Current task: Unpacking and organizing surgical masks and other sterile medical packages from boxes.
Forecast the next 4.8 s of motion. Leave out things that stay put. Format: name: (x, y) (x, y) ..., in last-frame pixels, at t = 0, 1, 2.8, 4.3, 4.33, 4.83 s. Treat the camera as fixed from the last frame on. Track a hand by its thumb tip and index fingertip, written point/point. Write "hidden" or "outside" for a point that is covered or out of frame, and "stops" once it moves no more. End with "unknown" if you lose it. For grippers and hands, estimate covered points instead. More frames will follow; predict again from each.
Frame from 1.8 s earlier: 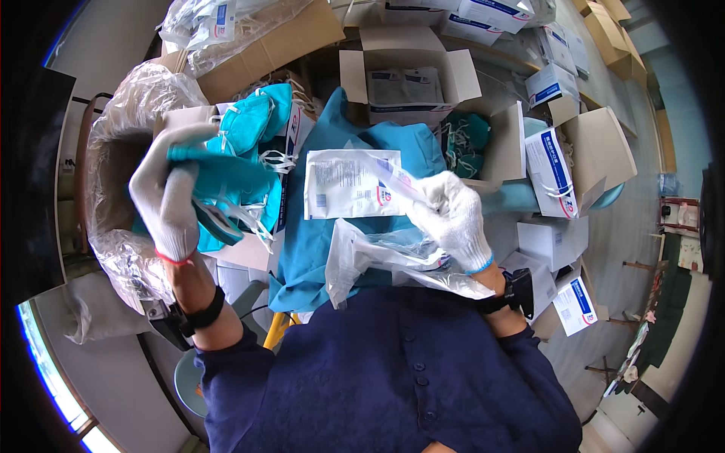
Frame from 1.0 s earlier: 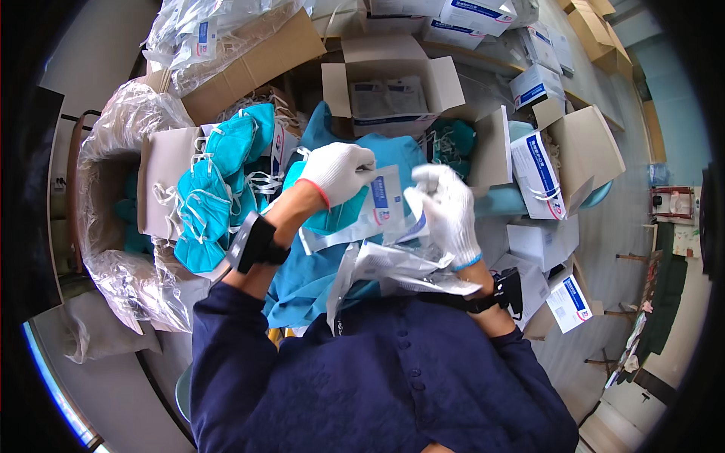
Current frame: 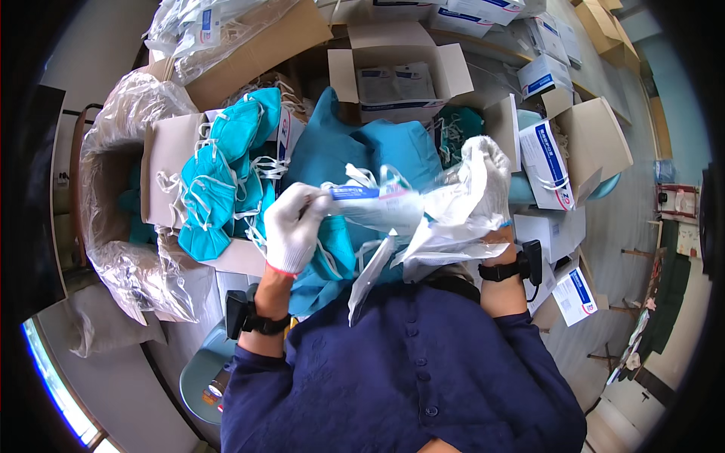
bunch of teal masks: (331, 247) (239, 168) hidden hidden hidden hidden
bunch of empty mask wrappers: (436, 236) (421, 238) outside hidden hidden hidden
small stack of mask packets: hidden hidden hidden (428, 81) (432, 77) (403, 116)
left hand: (327, 201)/(325, 202) (190, 130)/(199, 137) outside (342, 132)/(337, 130) (342, 131)/(337, 129) (415, 138)/(394, 120)
right hand: (479, 141)/(466, 154) (465, 154)/(454, 168) (429, 100)/(418, 98) (426, 83)/(428, 77) (426, 80)/(428, 74) (387, 198)/(409, 127)

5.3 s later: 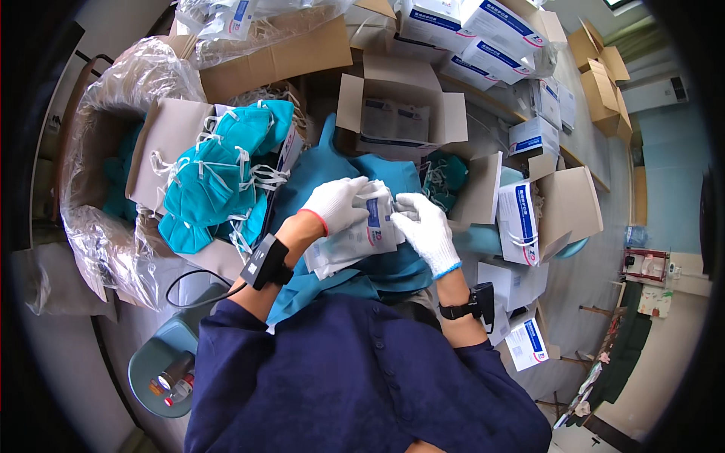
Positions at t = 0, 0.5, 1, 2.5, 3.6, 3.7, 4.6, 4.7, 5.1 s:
small stack of mask packets: (351, 238) (333, 220) stops
white mask wrapper: hidden (367, 238) (364, 264) (352, 270) (349, 283) (349, 283) (367, 282) (360, 289) (365, 303)
bunch of teal masks: hidden hidden hidden (306, 193) (330, 259) (329, 259) (288, 314) (286, 304) (281, 261)
left hand: (365, 214)/(364, 184) (360, 220)/(355, 211) (383, 228)/(374, 228) (287, 164)/(299, 151) (364, 231)/(361, 221) (364, 230)/(360, 220) (321, 270)/(302, 272) (321, 261)/(304, 256) (347, 269)/(350, 256)
right hand: (394, 217)/(399, 202) (388, 206)/(390, 205) (390, 213)/(394, 213) (374, 230)/(376, 221) (374, 221)/(372, 212) (375, 223)/(374, 214) (387, 214)/(392, 214) (386, 219)/(389, 217) (378, 216)/(378, 219)

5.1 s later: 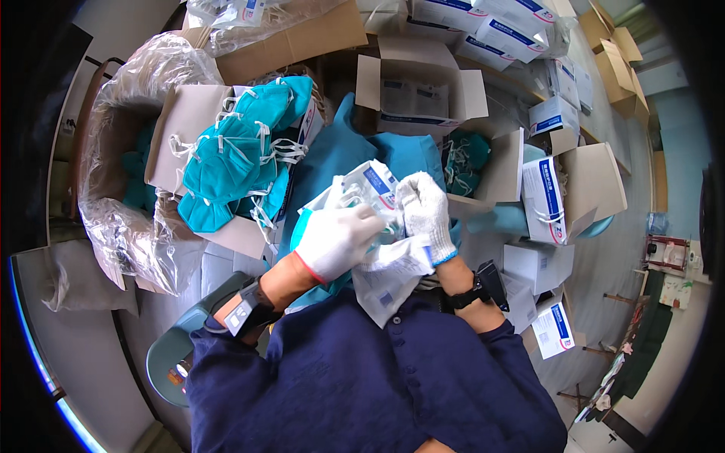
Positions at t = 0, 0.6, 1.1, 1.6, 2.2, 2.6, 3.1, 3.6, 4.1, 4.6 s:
small stack of mask packets: (357, 193) (357, 193) (398, 228) (402, 224) (407, 218) (412, 213) (415, 207) (383, 188) (336, 203) (384, 200)
white mask wrapper: (391, 277) (394, 272) (431, 250) (392, 273) (379, 232) (460, 267) (442, 297) (429, 277) (373, 277) (418, 275)
bunch of teal masks: (304, 232) (318, 192) (310, 268) (304, 269) (295, 270) (289, 271) (290, 200) (298, 254) (451, 143) (475, 150)
left hand: (372, 239)/(375, 226) (342, 139)/(324, 140) (383, 199)/(380, 193) (369, 202)/(365, 193) (363, 222)/(357, 208) (353, 212)/(336, 215) (402, 227)/(404, 209) (342, 163)/(345, 164) (489, 91)/(488, 102) (488, 111)/(469, 120)
right hand: (402, 187)/(402, 190) (371, 229)/(389, 223) (400, 193)/(398, 182) (380, 207)/(382, 201) (417, 272)/(408, 266) (463, 180)/(466, 182) (432, 188)/(440, 190) (433, 180)/(438, 183) (366, 196)/(364, 190) (419, 182)/(416, 190)

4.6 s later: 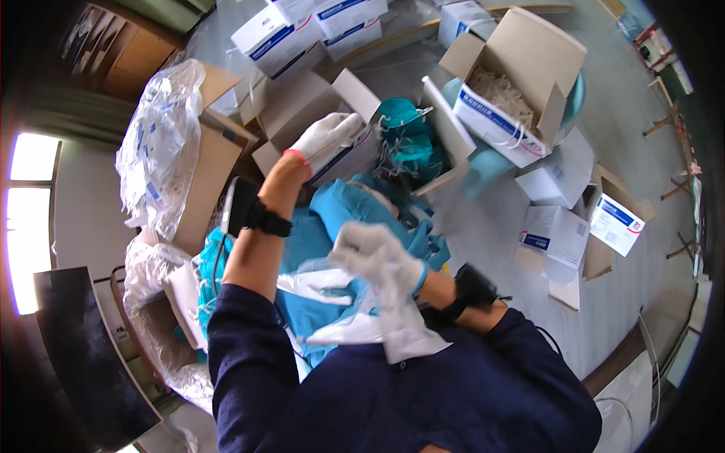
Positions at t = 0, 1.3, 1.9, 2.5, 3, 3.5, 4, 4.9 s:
large plastic-lined cardboard box: (181, 159) (181, 159) (181, 159) (201, 153) (212, 151) (195, 163) (188, 169) (188, 169)
white mask wrapper: (391, 317) (108, 163) (150, 138) hidden hidden hidden hidden hidden
left hand: (350, 118)/(354, 132) (121, 187)/(125, 177) (159, 147)/(147, 138) (210, 169)/(209, 169) (218, 188)/(218, 187) (179, 175)/(173, 164) (287, 223)/(281, 204) (298, 226)/(295, 222)
right hand: (335, 245)/(340, 251) (349, 177)/(346, 186) (215, 144)/(190, 136) (229, 167)/(217, 165) (221, 170)/(220, 168) (237, 192)/(223, 185) (318, 150)/(331, 133) (318, 142)/(332, 128)

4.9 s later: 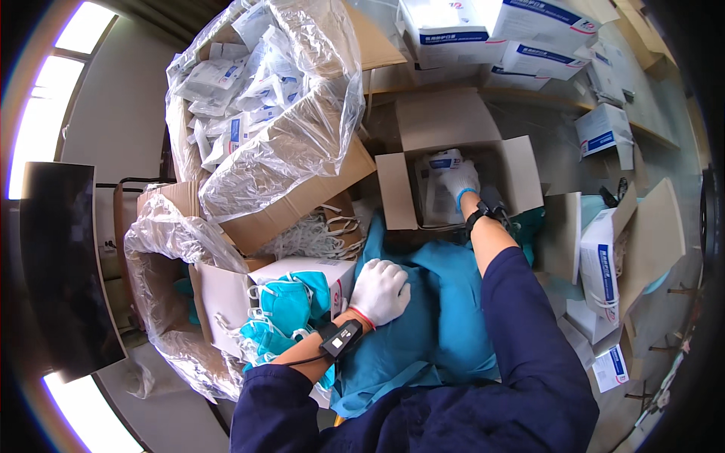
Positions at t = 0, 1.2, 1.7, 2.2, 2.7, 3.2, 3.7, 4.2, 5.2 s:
stack of mask packets: (442, 181) (408, 394) (396, 445) stops
white mask packet: hidden hidden (432, 397) (441, 395) (413, 423) (386, 394) (394, 404) outside (392, 415)
teal mask with white straps: hidden hidden hidden hidden hidden hidden hidden (504, 377) (454, 350)
left hand: (405, 286)/(403, 280) (425, 339)/(415, 329) (445, 378)/(444, 371) (453, 388)/(450, 382) (409, 412)/(412, 412) (396, 362)/(386, 353) (420, 378)/(415, 372) outside (389, 384)/(379, 386)
right hand: (442, 177)/(461, 167) (437, 353)/(440, 334) (452, 378)/(456, 370) (453, 364)/(457, 366) (460, 335)/(464, 331) (408, 345)/(411, 343) (429, 374)/(430, 372) (474, 305)/(478, 304) (469, 347)/(473, 331)

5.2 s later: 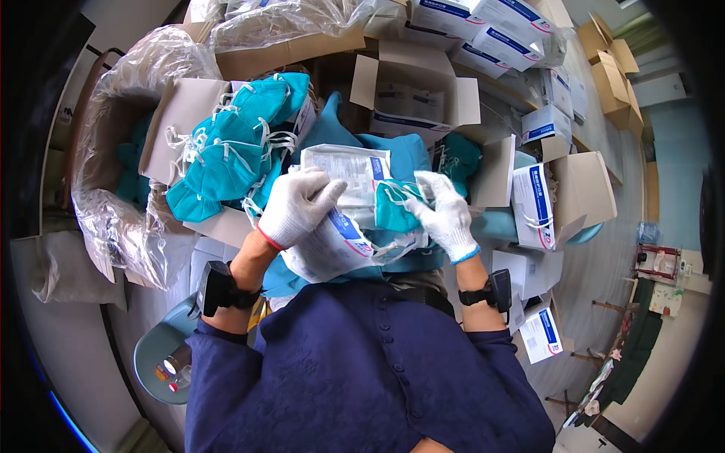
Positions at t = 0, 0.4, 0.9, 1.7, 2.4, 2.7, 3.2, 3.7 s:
white mask packet: (331, 247) (343, 216) (345, 224) (368, 300) (324, 244) (324, 230) (326, 248) (316, 258)
white mask packet: hidden hidden (398, 202) (397, 237) (362, 223) (358, 211) (358, 232) (352, 236)
teal mask with white straps: hidden hidden hidden (401, 217) (362, 135) (350, 125) (370, 114) (461, 180)
left hand: (338, 186)/(324, 197) (364, 162)/(359, 143) (373, 164)/(370, 161) (365, 262)/(379, 265) (348, 175)/(328, 185) (348, 173)/(338, 163) (354, 204)/(343, 185) (344, 203)/(334, 194)
right hand: (412, 203)/(418, 183) (417, 194)/(420, 183) (406, 168)/(408, 157) (400, 167)/(407, 174) (406, 183)/(406, 135) (361, 157)/(366, 123) (373, 128)/(379, 131) (364, 198)/(374, 167)

